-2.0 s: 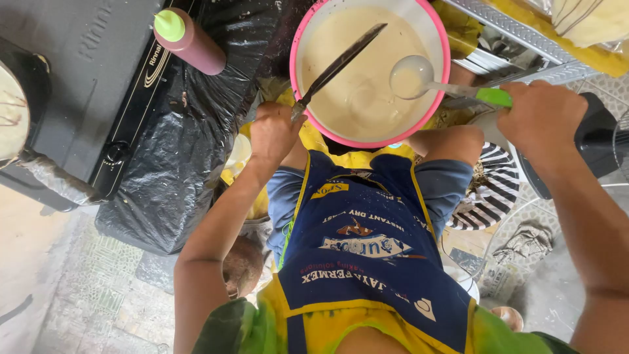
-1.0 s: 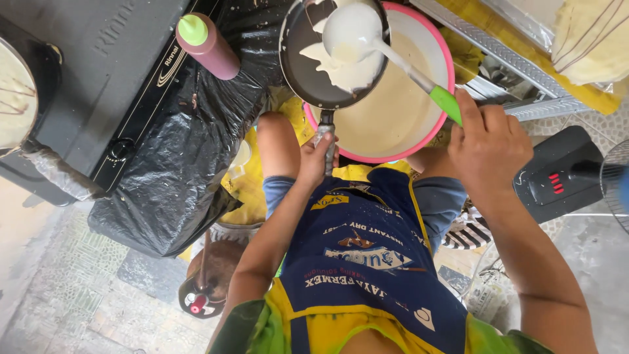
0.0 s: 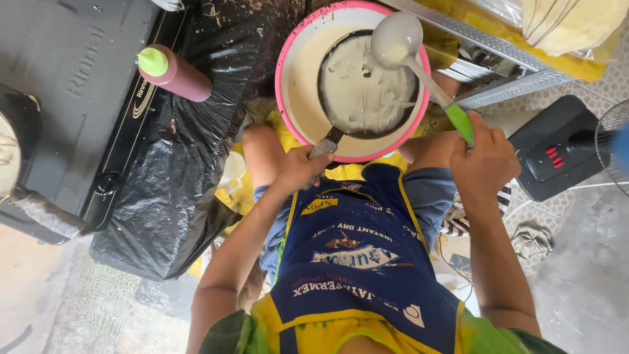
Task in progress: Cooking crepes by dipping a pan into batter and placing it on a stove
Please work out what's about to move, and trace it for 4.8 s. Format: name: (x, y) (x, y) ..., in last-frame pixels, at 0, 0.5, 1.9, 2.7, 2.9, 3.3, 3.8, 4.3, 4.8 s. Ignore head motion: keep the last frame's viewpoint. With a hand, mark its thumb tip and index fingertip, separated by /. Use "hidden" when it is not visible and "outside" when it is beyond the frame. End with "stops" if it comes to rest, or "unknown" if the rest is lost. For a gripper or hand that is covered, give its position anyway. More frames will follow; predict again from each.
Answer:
black frying pan with wrapped handle: (368, 85) (378, 87) (327, 83) (74, 130) outside (6, 146) stops
black frying pan with wrapped handle: (8, 153) (8, 153) (8, 153) (44, 95) outside outside outside (376, 41) (74, 144)
ladle with green handle: (425, 81) (416, 81) hidden hidden (402, 159) stops
left hand: (333, 154)/(323, 165) (341, 161)/(330, 176) (302, 159)/(289, 152) (91, 168)/(110, 175) (45, 186)/(66, 191) (44, 225)/(90, 203) (204, 167)/(232, 167) (255, 128)/(264, 138) (240, 182)/(230, 174)
right hand: (467, 141)/(475, 111) (465, 138)/(471, 112) (321, 169)/(327, 148) outside (142, 66)/(110, 69) (527, 58)/(485, 46) outside outside (242, 110)/(247, 125)

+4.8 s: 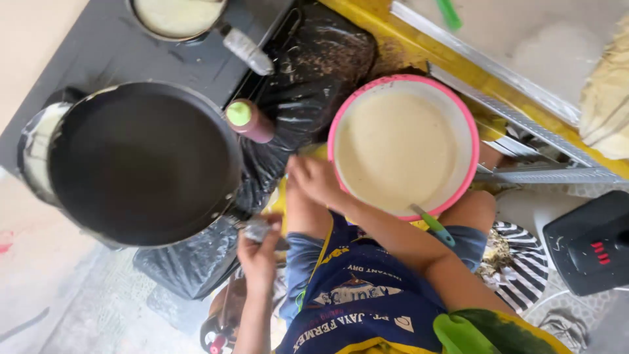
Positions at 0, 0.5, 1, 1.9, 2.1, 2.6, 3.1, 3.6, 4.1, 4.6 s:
black frying pan with wrapped handle: (143, 163) (233, 171) (403, 184) (126, 182) (257, 152) (373, 153) (378, 142) (359, 129) (390, 125) (417, 165)
ladle with green handle: (432, 225) (432, 225) (432, 225) (432, 225) (437, 213) (449, 179) (447, 178) (434, 140) (419, 175) (449, 161)
chocolate squeeze bottle with green cap: (250, 121) (310, 127) (454, 233) (252, 120) stops
left hand: (278, 226)/(271, 217) (259, 253)/(263, 273) (371, 243)/(364, 253) (242, 262)/(247, 259) (289, 258)/(283, 257) (339, 212)/(319, 217) (342, 188)/(325, 209) (334, 183)/(338, 200) (371, 189)/(376, 205) (378, 214)/(366, 222)
right hand: (292, 161)/(293, 173) (297, 133)/(313, 99) (428, 246)/(440, 204) (248, 140)/(260, 102) (322, 177)/(325, 158) (484, 197)/(482, 199) (513, 220)/(500, 192) (486, 193)/(481, 164) (476, 225)/(467, 204) (479, 215)/(487, 195)

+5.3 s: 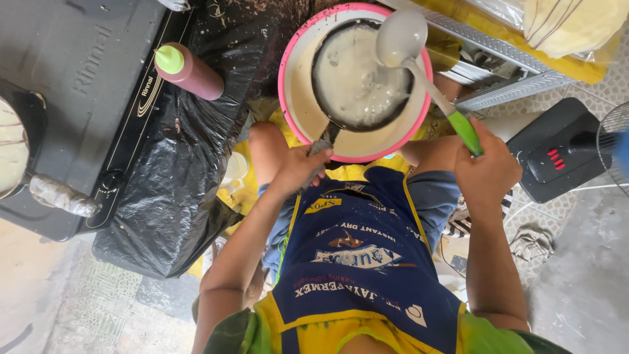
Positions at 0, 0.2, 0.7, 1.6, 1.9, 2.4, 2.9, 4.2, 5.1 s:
black frying pan with wrapped handle: (363, 76) (348, 67) (362, 96) (338, 86) (293, 4) outside outside stops
black frying pan with wrapped handle: (172, 2) (172, 2) (172, 2) (172, 2) outside outside outside (10, 165) (384, 114)
ladle with green handle: (430, 88) (427, 104) (391, 143) (405, 161) stops
chocolate squeeze bottle with green cap: (190, 72) (190, 72) (190, 72) (190, 72) (190, 72) (190, 72) (190, 72) (178, 79) (433, 138)
left hand: (331, 151)/(326, 161) (301, 139)/(280, 138) (311, 148)/(297, 150) (309, 146)/(299, 154) (278, 85)/(284, 101) outside (187, 2)/(217, 3) (164, 223)/(153, 225) (348, 183)/(342, 193)
right hand: (468, 147)/(474, 117) (458, 145)/(458, 128) (415, 162)/(407, 149) outside outside outside outside (181, 113)/(178, 51) (414, 153)/(432, 118)

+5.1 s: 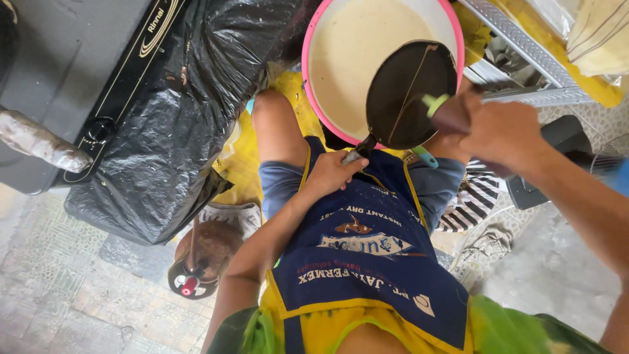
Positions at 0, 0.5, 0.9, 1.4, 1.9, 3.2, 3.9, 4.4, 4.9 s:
black frying pan with wrapped handle: (412, 94) (267, 29) (93, 45) (358, 76) (365, 54) (387, 56) (416, 64) (372, 60) (394, 64)
ladle with green handle: (425, 156) (425, 156) (425, 156) (422, 118) (468, 104) (416, 66) (460, 57) (465, 77) (414, 123)
chocolate squeeze bottle with green cap: (467, 128) (403, 14) outside stops
left hand: (366, 161)/(356, 170) (280, 154)/(279, 176) (224, 183)/(225, 184) (324, 145)/(307, 155) (318, 116)/(292, 108) (348, 98)/(344, 119) (356, 137)/(350, 145) (334, 128)/(310, 129) (315, 123)/(312, 108)
right hand: (444, 141)/(467, 107) (382, 23)/outside (218, 40)/outside (436, 124)/(436, 125) (522, 133)/(520, 107) (464, 124)/(465, 98) (491, 128)/(502, 101) (486, 128)/(499, 110) (433, 154)/(430, 137)

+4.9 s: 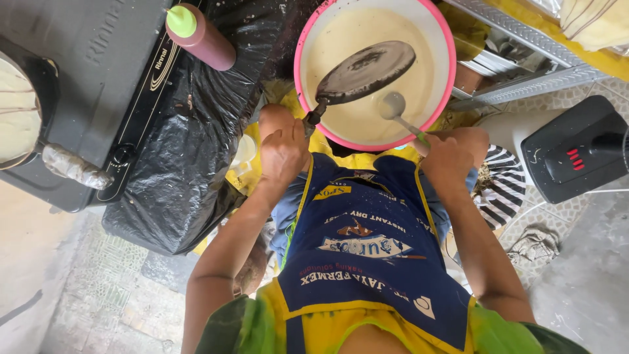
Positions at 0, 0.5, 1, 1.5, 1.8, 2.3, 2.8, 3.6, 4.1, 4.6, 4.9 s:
black frying pan with wrapped handle: (15, 108) (15, 108) (15, 108) outside outside outside outside outside outside (153, 120) (261, 94)
black frying pan with wrapped handle: (366, 72) (360, 71) (354, 74) (281, 37) (38, 92) (16, 124) stops
ladle with green handle: (407, 125) (395, 145) (402, 146) (408, 147) stops
chocolate squeeze bottle with green cap: (200, 37) (200, 37) (200, 37) (200, 37) (200, 37) (200, 37) (200, 37) (200, 37) (203, 35) (206, 33) (326, 88)
left hand: (301, 134)/(297, 121) (307, 136)/(305, 127) (298, 135)/(304, 137) (247, 143)/(258, 148) (81, 147)/(107, 158) (22, 182)/(69, 153) (203, 169)/(231, 170) (251, 144)/(264, 150) (359, 106)/(317, 77) (220, 205)/(216, 211) (270, 184)/(271, 185)
right hand: (429, 153)/(424, 137) (401, 164)/(407, 146) (176, 172)/(174, 162) (5, 166)/(20, 172) (44, 57)/(22, 70) (487, 81)/(446, 68) outside outside (350, 30)/(333, 59) (192, 56)/(203, 9) (302, 117)/(299, 53)

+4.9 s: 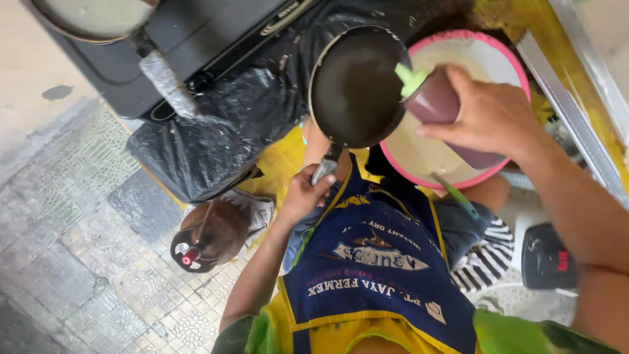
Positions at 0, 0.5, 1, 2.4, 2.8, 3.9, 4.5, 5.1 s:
black frying pan with wrapped handle: (359, 87) (463, 134) (439, 103) (483, 103) (456, 101) (470, 88) (467, 70) (485, 127)
ladle with green handle: (456, 197) (456, 197) (456, 197) (456, 197) (467, 185) (516, 134) (544, 117) (523, 139)
chocolate squeeze bottle with green cap: (450, 116) (520, 180) (485, 154) (339, 15) stops
left hand: (333, 176)/(330, 177) (404, 193)/(399, 194) (387, 178)/(379, 182) (408, 186)/(399, 188) (395, 170)/(386, 170) (413, 123)/(396, 137) (417, 147)/(416, 154) (436, 153)/(420, 158)
right hand: (417, 132)/(439, 71) (492, 180)/(523, 156) (447, 159)/(466, 119) (526, 249)/(533, 244) (463, 179)/(479, 178) (538, 190)/(546, 162) (563, 193)/(574, 162) (521, 192)/(537, 175)

